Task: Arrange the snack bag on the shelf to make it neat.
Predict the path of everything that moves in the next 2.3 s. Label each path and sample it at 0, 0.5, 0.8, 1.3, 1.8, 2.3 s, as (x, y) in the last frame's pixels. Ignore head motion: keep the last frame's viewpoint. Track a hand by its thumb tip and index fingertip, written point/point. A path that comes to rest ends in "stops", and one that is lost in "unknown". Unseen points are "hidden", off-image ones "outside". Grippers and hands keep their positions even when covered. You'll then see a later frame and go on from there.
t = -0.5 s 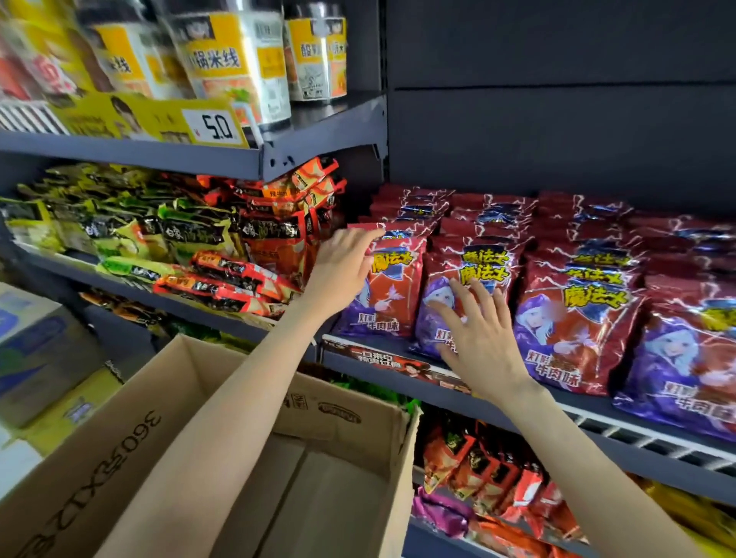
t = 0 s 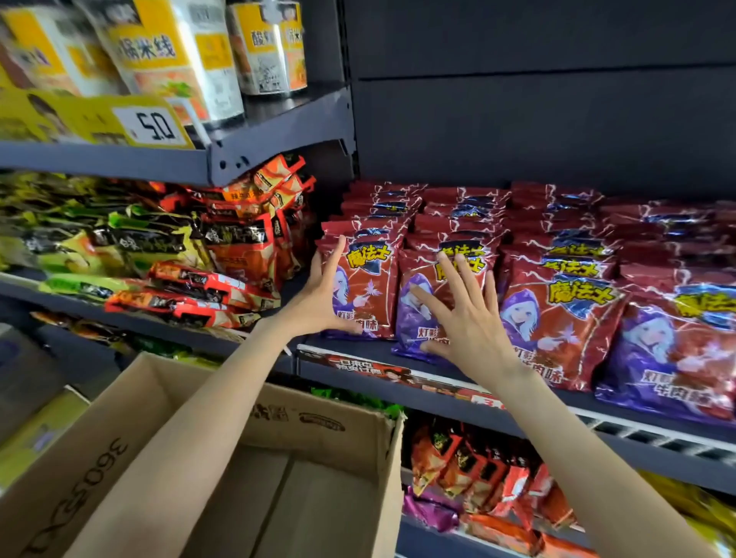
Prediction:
left hand: (365, 330)/(343, 238) (370, 326)/(329, 235) (376, 343)/(349, 247) (414, 356)/(405, 264) (420, 348)/(410, 263) (430, 351)/(420, 265)
right hand: (424, 350)/(419, 287) (439, 360)/(432, 287) (439, 355)/(434, 277) (525, 371)/(542, 304) (527, 370)/(535, 296) (603, 374)/(643, 311)

